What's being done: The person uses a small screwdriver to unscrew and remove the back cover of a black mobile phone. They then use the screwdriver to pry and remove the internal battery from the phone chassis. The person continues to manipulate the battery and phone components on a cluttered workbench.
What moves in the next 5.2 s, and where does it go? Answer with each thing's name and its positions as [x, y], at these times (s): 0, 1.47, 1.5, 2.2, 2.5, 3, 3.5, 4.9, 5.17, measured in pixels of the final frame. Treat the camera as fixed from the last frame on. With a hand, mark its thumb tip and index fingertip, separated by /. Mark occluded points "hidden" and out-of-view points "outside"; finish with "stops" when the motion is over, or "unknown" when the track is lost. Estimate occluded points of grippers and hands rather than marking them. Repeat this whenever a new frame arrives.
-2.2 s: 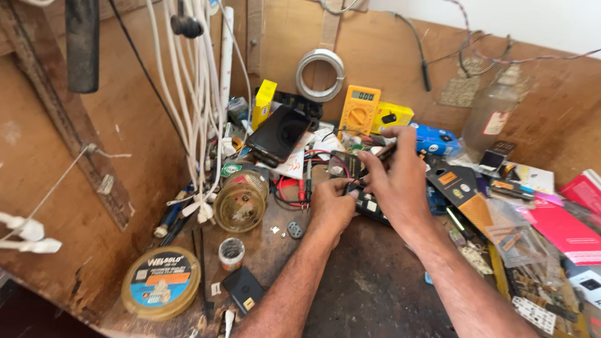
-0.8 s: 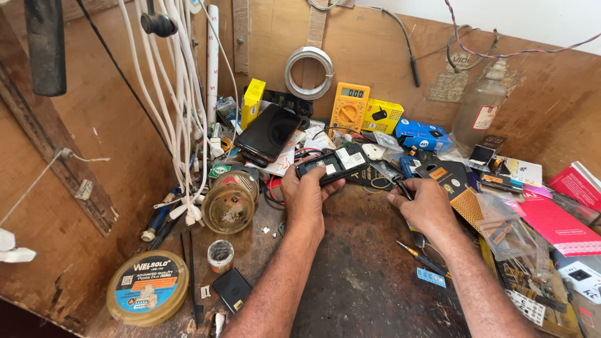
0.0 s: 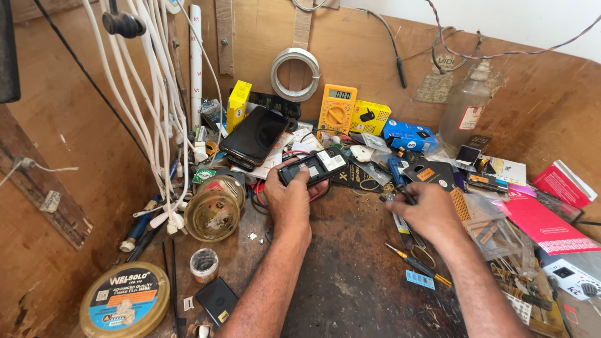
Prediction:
black mobile phone with open back: [314, 168] [346, 193] [347, 193] [344, 196] [343, 196] [346, 196] [341, 192] [344, 197] [344, 197]
small black screwdriver: [406, 192] [411, 178] [410, 175] [360, 174] [359, 174] [397, 160] [391, 165] [379, 181] [372, 183]
left hand: [304, 168]/[299, 160] [337, 191]/[338, 179] [337, 191]/[338, 179] [337, 194]/[336, 184] [337, 195]/[337, 185] [336, 195]/[339, 177] [335, 190]/[334, 178] [337, 196]/[337, 183] [336, 197]/[338, 184]
right hand: [392, 206]/[403, 198] [399, 185]/[399, 185] [396, 182]/[394, 181] [349, 179]/[355, 178] [347, 180]/[354, 178] [382, 156]/[377, 152] [385, 162]/[393, 156] [382, 179]/[392, 163] [375, 178]/[387, 166]

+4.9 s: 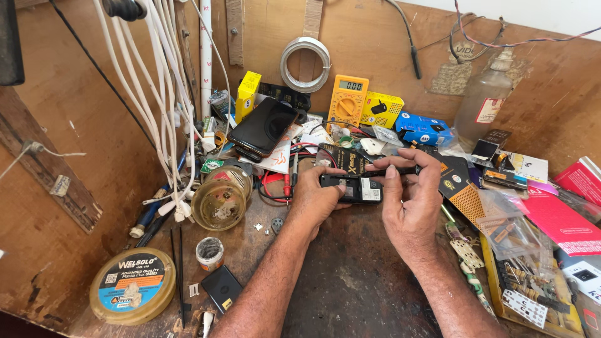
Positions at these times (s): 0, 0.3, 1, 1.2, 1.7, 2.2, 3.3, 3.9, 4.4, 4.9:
small black screwdriver: [387, 172] [380, 174] [379, 171] [379, 158] [373, 152] [384, 154] [377, 154] [387, 156] [383, 155] [382, 153]
right hand: [389, 170]/[401, 153] [383, 168]/[395, 156] [372, 164]/[386, 160] [367, 154]/[382, 144] [362, 156]/[374, 136] [368, 156]/[386, 140] [365, 154]/[381, 138] [369, 157]/[391, 144] [369, 157]/[383, 138] [370, 157]/[384, 140]

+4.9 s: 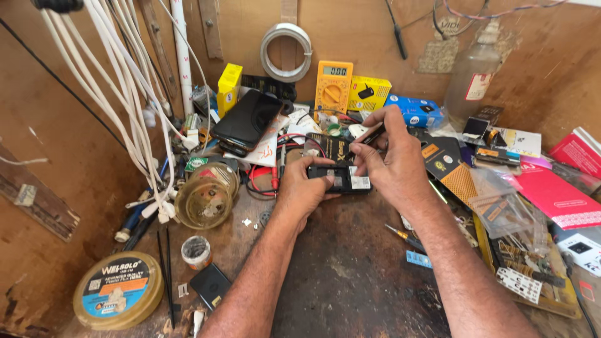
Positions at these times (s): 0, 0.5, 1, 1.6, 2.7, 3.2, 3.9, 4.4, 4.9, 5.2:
black mobile phone with open back: [339, 178] [338, 178] [339, 177] [342, 153] [337, 175] [334, 174] [333, 174] [337, 180] stops
small black screwdriver: [367, 140] [366, 139] [375, 137] [411, 123] [396, 168] [397, 180] [387, 181] [388, 159] [378, 155] [370, 159]
left hand: [331, 179]/[333, 165] [332, 177]/[333, 164] [333, 177]/[333, 163] [324, 151]/[320, 147] [338, 172]/[341, 158] [335, 171]/[330, 162] [337, 175]/[328, 161] [336, 168]/[325, 154] [338, 170]/[330, 156] [337, 173]/[327, 159]
right hand: [355, 145]/[368, 126] [351, 143]/[367, 128] [364, 132]/[383, 111] [410, 125]/[411, 132] [382, 182]/[396, 170] [382, 192]/[389, 191] [374, 190]/[383, 184] [371, 160]/[370, 164] [361, 158]/[361, 161] [358, 163]/[360, 165]

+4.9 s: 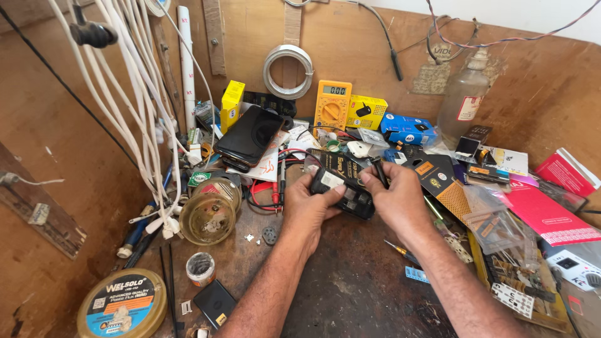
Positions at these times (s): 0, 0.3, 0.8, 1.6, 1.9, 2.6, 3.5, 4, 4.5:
small black screwdriver: [379, 172] [372, 175] [375, 176] [389, 172] [388, 173] [382, 176] [370, 162] [372, 159] [367, 156]
right hand: [363, 175]/[362, 178] [360, 179]/[361, 182] [361, 178]/[360, 176] [390, 168]/[403, 156] [388, 170]/[399, 158] [383, 171]/[395, 161] [360, 164]/[369, 148] [359, 161]/[374, 148] [358, 161]/[365, 145]

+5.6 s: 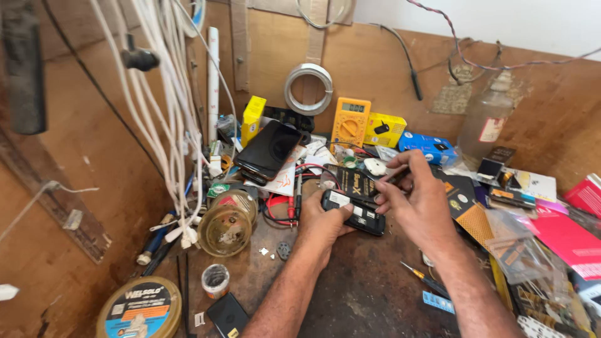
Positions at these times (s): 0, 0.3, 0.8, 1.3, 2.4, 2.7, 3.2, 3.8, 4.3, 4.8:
black mobile phone with open back: [354, 213] [354, 213] [355, 213] [355, 215] [356, 213] [356, 215] [356, 213] [336, 189] [333, 172] [330, 156]
small black screwdriver: [392, 178] [394, 180] [394, 182] [398, 186] [400, 182] [399, 184] [406, 182] [422, 184] hidden hidden
left hand: [350, 207]/[344, 192] [350, 206]/[344, 190] [351, 207]/[345, 191] [352, 207]/[347, 192] [353, 208]/[348, 192] [352, 208]/[347, 192] [351, 207]/[346, 194] [332, 172]/[329, 177] [331, 151]/[321, 142] [362, 162]/[360, 151]
right hand: [378, 183]/[388, 166] [380, 185]/[391, 167] [377, 181]/[395, 173] [383, 185]/[400, 174] [384, 186]/[401, 177] [386, 187]/[398, 171] [394, 182]/[410, 165] [402, 177]/[408, 175] [378, 190]/[376, 174] [407, 174]/[410, 167]

